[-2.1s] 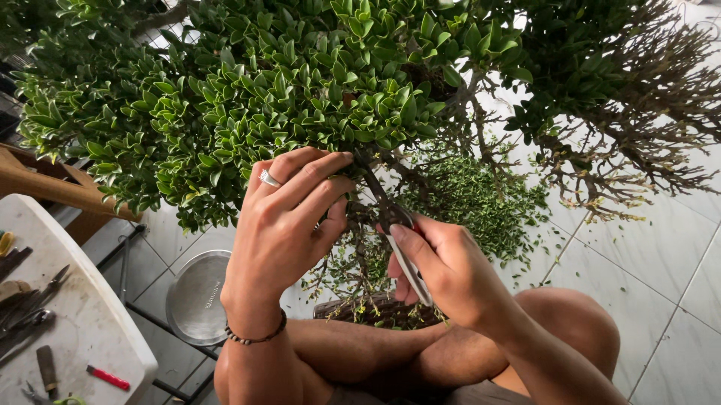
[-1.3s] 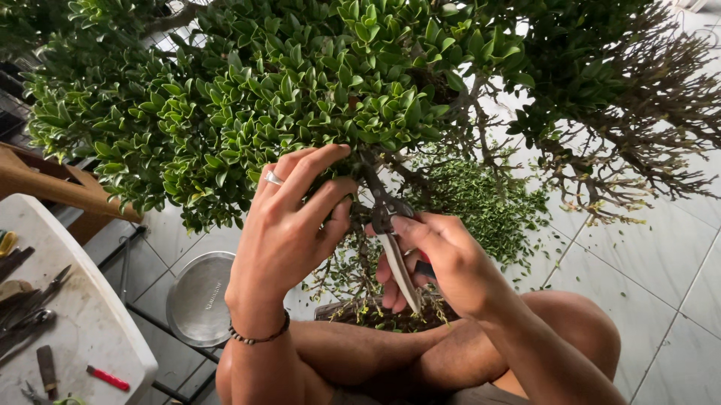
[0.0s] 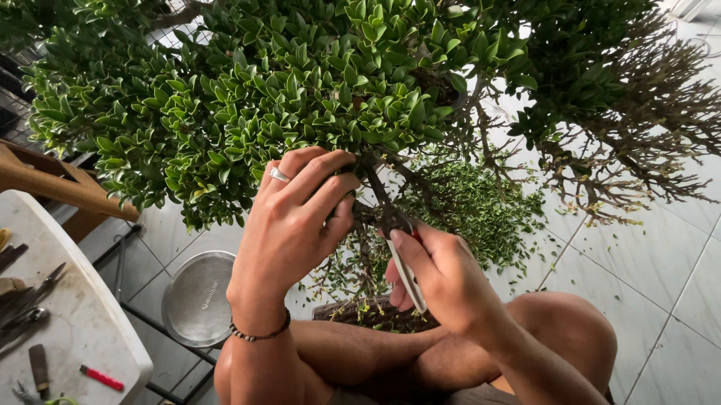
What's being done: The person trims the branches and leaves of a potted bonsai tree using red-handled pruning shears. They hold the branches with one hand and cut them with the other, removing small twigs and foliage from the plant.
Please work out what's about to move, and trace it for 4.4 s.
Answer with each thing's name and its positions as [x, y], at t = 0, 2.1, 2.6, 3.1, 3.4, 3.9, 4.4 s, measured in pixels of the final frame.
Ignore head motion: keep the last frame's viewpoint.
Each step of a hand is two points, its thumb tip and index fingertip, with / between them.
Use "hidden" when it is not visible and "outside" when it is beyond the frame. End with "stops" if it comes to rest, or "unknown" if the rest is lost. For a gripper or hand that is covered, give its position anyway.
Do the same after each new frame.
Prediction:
red-handled pruning shears: [393, 222] hidden hidden hidden [492, 239] [437, 211] [437, 208]
left hand: [349, 196]/[355, 193] [390, 202]/[386, 178] [378, 183]/[374, 185] [378, 180]/[385, 185] [368, 183]/[372, 176] [364, 182]/[374, 173] [359, 184]/[377, 176]

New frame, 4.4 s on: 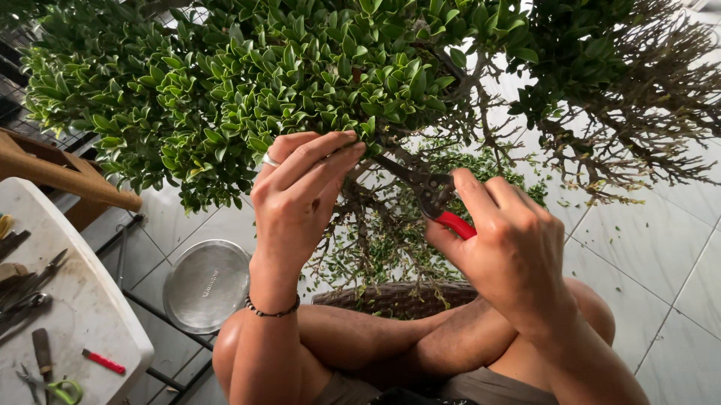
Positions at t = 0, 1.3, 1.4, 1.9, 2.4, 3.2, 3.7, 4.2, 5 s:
red-handled pruning shears: [429, 190] [436, 192] [438, 193] [433, 188] [433, 188] [428, 184] [429, 182] [427, 173] [432, 167]
left hand: [348, 163]/[365, 153] [346, 168]/[366, 163] [347, 167]/[366, 163] [344, 167]/[366, 163] [347, 167]/[367, 163] [338, 161]/[357, 166] [338, 161]/[357, 168] [341, 163]/[355, 171] [343, 159]/[355, 164]
right hand: [423, 222]/[458, 181] [451, 227]/[470, 191] [455, 227]/[472, 194] [450, 221]/[466, 189] [454, 218]/[466, 185] [443, 213]/[466, 189] [440, 206]/[473, 202] [444, 200]/[475, 186] [454, 195]/[480, 176]

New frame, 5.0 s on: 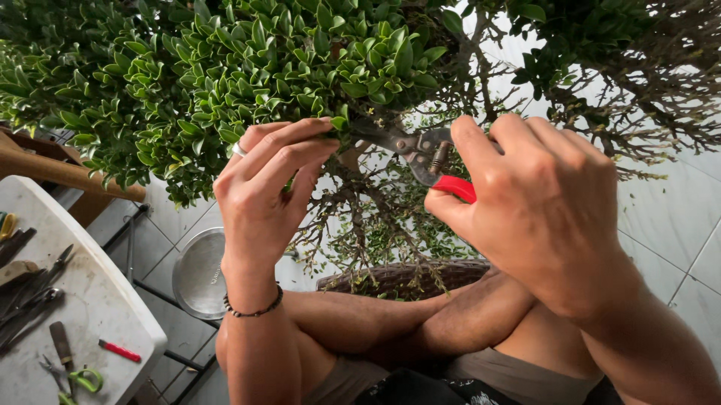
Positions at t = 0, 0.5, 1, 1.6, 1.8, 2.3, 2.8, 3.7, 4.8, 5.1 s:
red-handled pruning shears: [425, 151] [434, 149] [439, 167] [430, 184] [438, 209] [423, 199] [414, 197] [422, 205] [427, 186] [419, 182]
left hand: [322, 150]/[336, 154] [323, 153]/[336, 159] [327, 159]/[336, 165] [323, 157]/[328, 156] [327, 154]/[327, 145] [328, 145]/[327, 136] [335, 146]/[331, 135] [346, 192]/[325, 158] [316, 179]/[328, 156] [317, 179]/[329, 157]
right hand: [450, 181]/[477, 159] [457, 181]/[499, 178] [439, 195]/[490, 179] [431, 221]/[463, 213] [432, 231]/[472, 259] [415, 218]/[456, 239] [403, 216]/[428, 216] [421, 239]/[445, 198] [429, 226]/[453, 179] [428, 217]/[444, 185]

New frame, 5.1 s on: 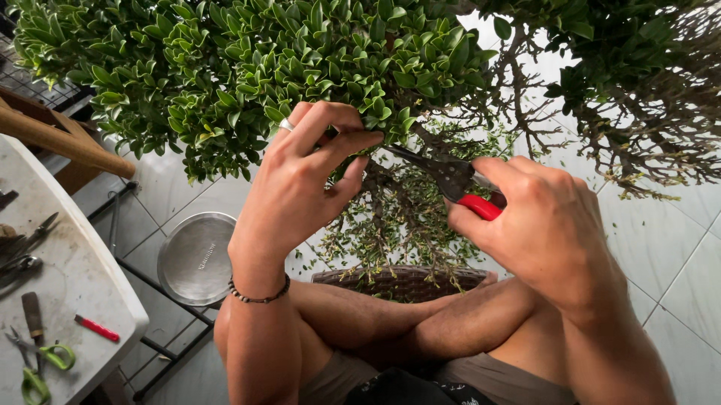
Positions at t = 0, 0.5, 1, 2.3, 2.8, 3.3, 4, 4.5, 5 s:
red-handled pruning shears: [453, 179] [468, 180] [480, 185] [456, 193] [451, 193] [452, 191] [518, 216] [558, 206] [505, 186]
left hand: [364, 162]/[381, 141] [361, 161]/[375, 138] [387, 132]/[396, 132] [394, 130]/[408, 111] [393, 128]/[405, 110] [394, 128]/[406, 112] [370, 155]/[382, 145] [406, 148]/[419, 158] [416, 141]/[424, 150]
right hand: [459, 214]/[476, 185] [470, 218]/[490, 177] [485, 225]/[511, 182] [457, 211]/[440, 231] [447, 217]/[445, 240] [451, 208]/[435, 228] [497, 242]/[514, 220] [543, 234]/[578, 205] [508, 212]/[532, 181]

